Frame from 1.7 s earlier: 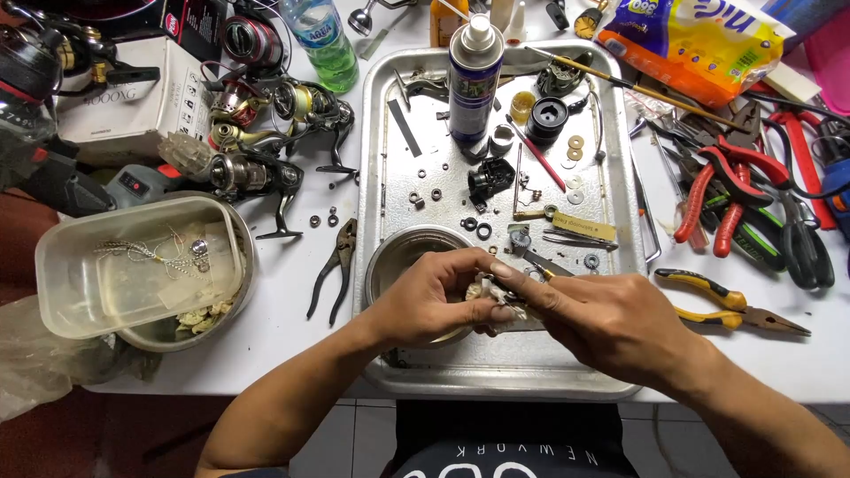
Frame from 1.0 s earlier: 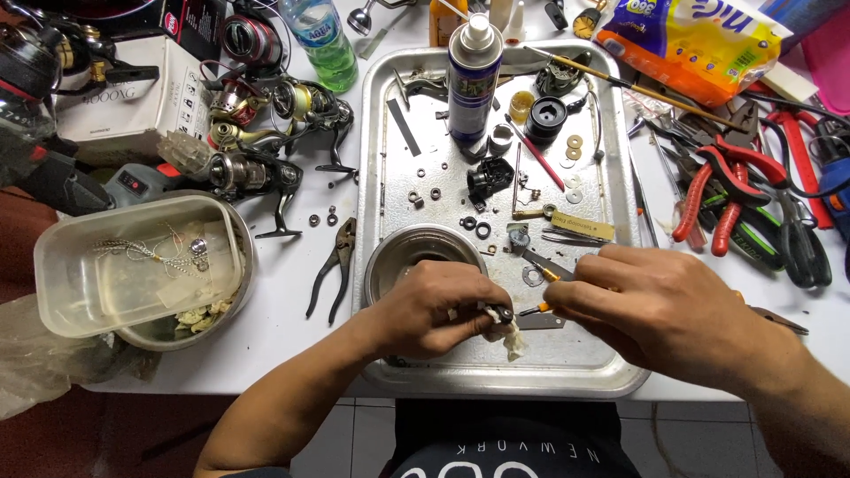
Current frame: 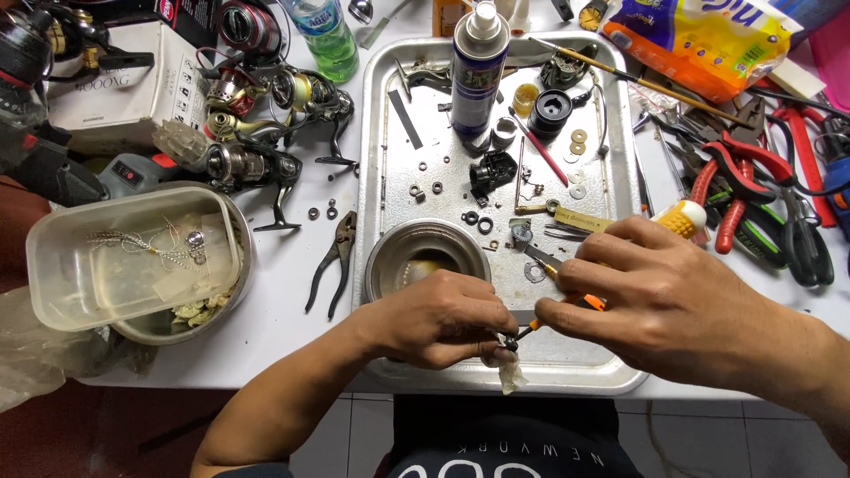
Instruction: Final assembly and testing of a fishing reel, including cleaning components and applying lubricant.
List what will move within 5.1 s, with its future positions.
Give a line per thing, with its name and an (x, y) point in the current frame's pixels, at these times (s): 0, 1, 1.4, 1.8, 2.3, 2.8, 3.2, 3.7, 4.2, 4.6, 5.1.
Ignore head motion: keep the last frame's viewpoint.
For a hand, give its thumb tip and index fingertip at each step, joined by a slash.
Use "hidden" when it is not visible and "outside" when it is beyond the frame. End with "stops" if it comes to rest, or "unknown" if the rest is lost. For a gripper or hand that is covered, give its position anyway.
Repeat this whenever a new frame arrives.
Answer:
small black reel part: (507, 343) (505, 351) (504, 354) (504, 353) (504, 347) (503, 350) (508, 320) (507, 288) (510, 283) (497, 266) (490, 248)
crumpled white tissue: (507, 369) (502, 382) (501, 386) (500, 386) (499, 380) (495, 384) (496, 332) (506, 305) (497, 299) (496, 285) (466, 252)
yellow and white screwdriver: (614, 271) (611, 272) (616, 283) (607, 278) (614, 286) (633, 288) (598, 306) (594, 304) (591, 303) (588, 302) (583, 280)
left hand: (502, 348)/(510, 338) (500, 358)/(508, 347) (503, 369)/(506, 353) (503, 370)/(503, 354) (499, 355)/(503, 348) (503, 368)/(498, 360) (508, 337)/(505, 303) (502, 316)/(499, 267) (499, 306)/(502, 282) (495, 289)/(480, 293) (458, 236)/(467, 249)
right hand: (572, 305)/(549, 310) (550, 330)/(542, 321) (544, 342)/(545, 340) (534, 338)/(542, 335) (546, 340)/(529, 323) (522, 348)/(543, 349) (542, 303)/(538, 280) (538, 294)/(523, 279) (551, 281)/(531, 256) (558, 302)/(550, 275) (562, 288)/(548, 249)

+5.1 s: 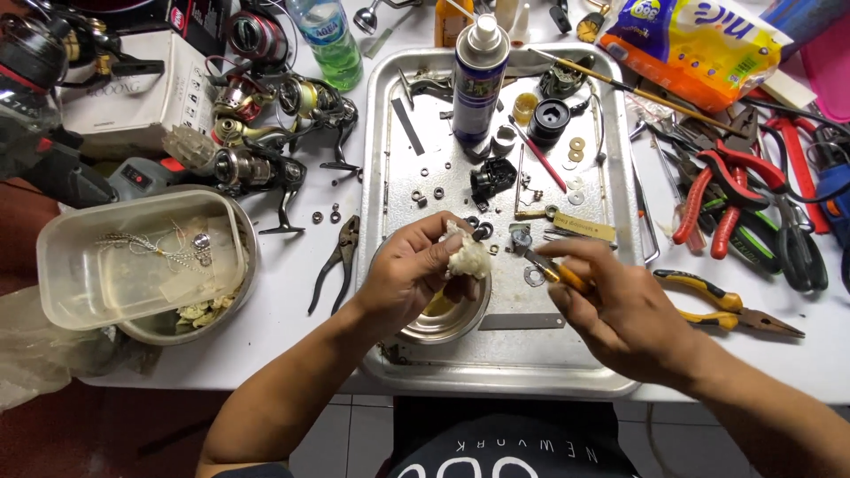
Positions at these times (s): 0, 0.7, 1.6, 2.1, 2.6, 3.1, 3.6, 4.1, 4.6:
small black reel part: (489, 251) (479, 228) (482, 233) (487, 238) (490, 243) (492, 245) (490, 251) (493, 254) (495, 260)
crumpled white tissue: (466, 255) (470, 257) (485, 259) (490, 262) (492, 268) (494, 272) (500, 274) (503, 278) (503, 283)
yellow and white screwdriver: (579, 283) (561, 265) (568, 267) (573, 261) (573, 263) (578, 265) (575, 280) (567, 290) (570, 288)
left hand: (458, 239)/(466, 252) (458, 241)/(475, 234) (474, 248)/(480, 237) (477, 253)/(482, 247) (480, 254)/(485, 249) (480, 259)/(490, 246) (486, 267)/(492, 246) (493, 264)/(499, 247) (492, 275)/(500, 259)
right hand: (559, 291)/(545, 253) (537, 282)/(510, 240) (554, 266)/(530, 253) (541, 261)/(548, 258) (540, 262)/(540, 259) (537, 261)/(522, 255) (534, 269)/(520, 270) (529, 276)/(516, 285) (527, 280)/(535, 279)

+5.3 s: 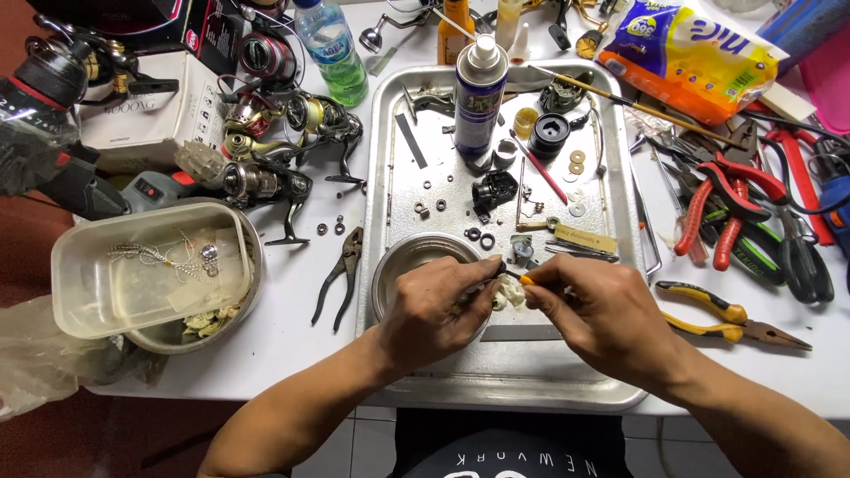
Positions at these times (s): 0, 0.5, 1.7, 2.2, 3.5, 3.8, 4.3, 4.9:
small black reel part: (498, 268) (498, 268) (507, 280) (515, 287) (519, 296) (521, 301) (522, 302) (499, 274)
crumpled white tissue: (507, 292) (509, 292) (510, 303) (517, 310) (524, 321) (525, 325) (525, 327) (489, 310)
yellow and white screwdriver: (571, 295) (572, 294) (571, 303) (585, 317) (588, 319) (588, 320) (588, 320) (588, 309)
left hand: (494, 282)/(502, 263) (491, 282)/(500, 268) (497, 294)/(507, 279) (502, 301)/(504, 292) (507, 310)/(508, 304) (509, 313)/(510, 306) (509, 314)/(513, 306) (491, 289)/(500, 270)
right hand: (530, 288)/(529, 288) (533, 278)/(521, 279) (522, 293)/(534, 293) (544, 306)/(533, 295) (543, 312)/(539, 308) (541, 315)/(561, 312) (542, 317)/(562, 313) (541, 300)/(539, 288)

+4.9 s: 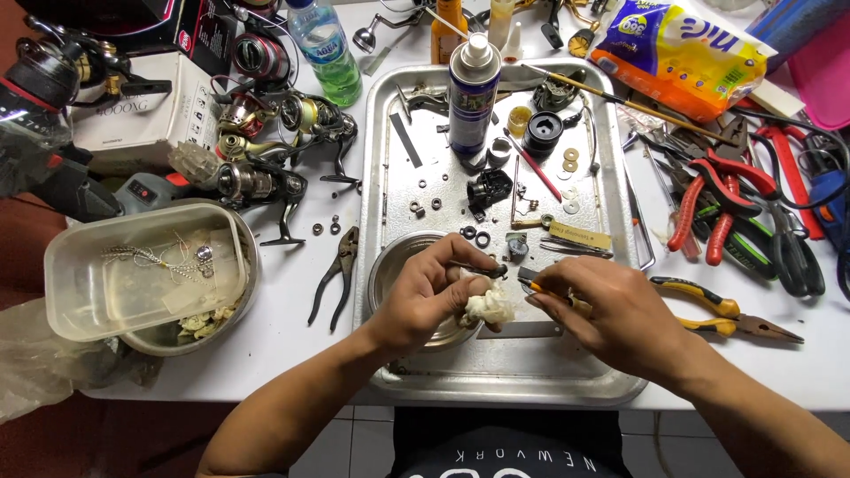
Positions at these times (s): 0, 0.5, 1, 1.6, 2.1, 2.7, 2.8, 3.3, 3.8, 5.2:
small black reel part: (495, 271) (498, 272) (499, 281) (507, 292) (509, 289) (491, 266) (491, 266) (491, 278) (486, 261) (491, 279)
crumpled white tissue: (486, 307) (483, 302) (489, 316) (497, 331) (499, 333) (501, 308) (499, 309) (501, 322) (527, 258) (517, 277)
yellow and white screwdriver: (584, 305) (556, 305) stops
left hand: (488, 286)/(496, 267) (476, 278)/(494, 266) (495, 299)/(504, 284) (500, 310)/(512, 293) (492, 308)/(502, 296) (489, 293)/(486, 277) (495, 290)/(489, 275) (497, 295)/(497, 271) (470, 265)/(478, 261) (495, 287)/(490, 264)
right hand: (537, 296)/(536, 284) (527, 298)/(533, 286) (517, 280)/(508, 289) (523, 278)/(520, 291) (527, 260)/(519, 288) (515, 343)/(519, 296) (499, 333)/(510, 302) (504, 329)/(508, 328) (550, 265)/(547, 240) (516, 284)/(518, 270)

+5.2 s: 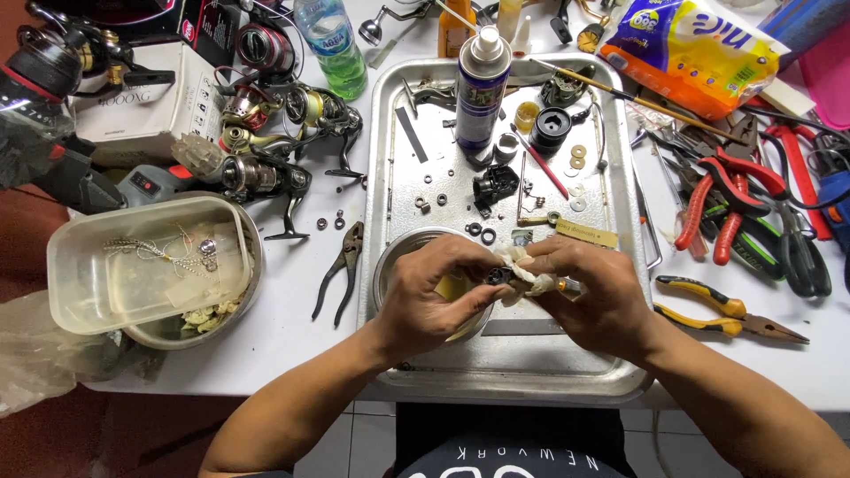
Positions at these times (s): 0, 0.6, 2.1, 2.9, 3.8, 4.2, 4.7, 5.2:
small black reel part: (499, 276) (467, 239) (503, 311) (504, 323) (503, 324) (484, 288) (462, 266) (438, 268)
crumpled white tissue: (527, 275) (539, 286) (508, 351) stops
left hand: (503, 284)/(499, 261) (464, 241)/(472, 218) (491, 330)/(492, 304) (489, 339)/(492, 315) (489, 329)/(489, 313) (472, 294)/(474, 280) (448, 273)/(451, 261) (428, 272)/(429, 260)
right hand: (524, 281)/(526, 268) (530, 276)/(521, 242) (510, 316)/(506, 288) (510, 328)/(504, 312) (502, 332)/(507, 319) (508, 290)/(508, 290) (513, 272)/(509, 269) (517, 263)/(512, 263)

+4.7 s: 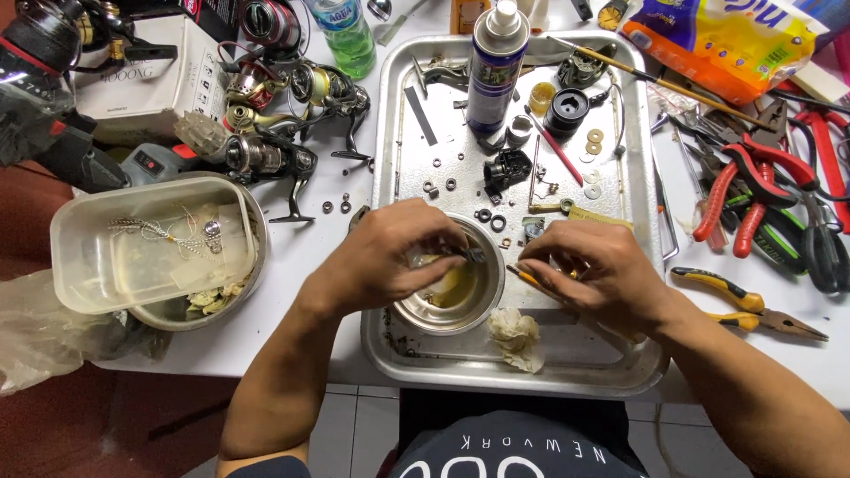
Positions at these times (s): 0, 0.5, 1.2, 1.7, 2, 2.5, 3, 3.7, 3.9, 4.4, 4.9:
small black reel part: (471, 254) (446, 255) (430, 252) (418, 265) (422, 269) (420, 277) hidden hidden hidden hidden hidden
crumpled white tissue: (515, 339) (515, 339) (515, 339) (515, 339) (515, 339) (515, 339) (534, 333) (552, 256) (546, 253) (528, 250) (525, 250)
left hand: (457, 260)/(460, 248) (435, 259)/(437, 246) (423, 257)/(420, 247) (408, 276)/(409, 260) (408, 276)/(410, 265) (427, 254)/(418, 240) (537, 374)/(533, 317) (545, 268)/(545, 258) (529, 250)/(540, 253) (508, 249)/(518, 251) (521, 285)/(529, 227)
right hand: (524, 261)/(520, 257) (528, 251)/(523, 251) (529, 245)/(524, 248) (528, 242)/(524, 242) (529, 242)/(525, 242) (531, 267)/(529, 262) (552, 339)/(553, 326) (574, 268)/(558, 235) (564, 247)/(541, 211) (545, 253)/(537, 228) (537, 251)/(535, 245)

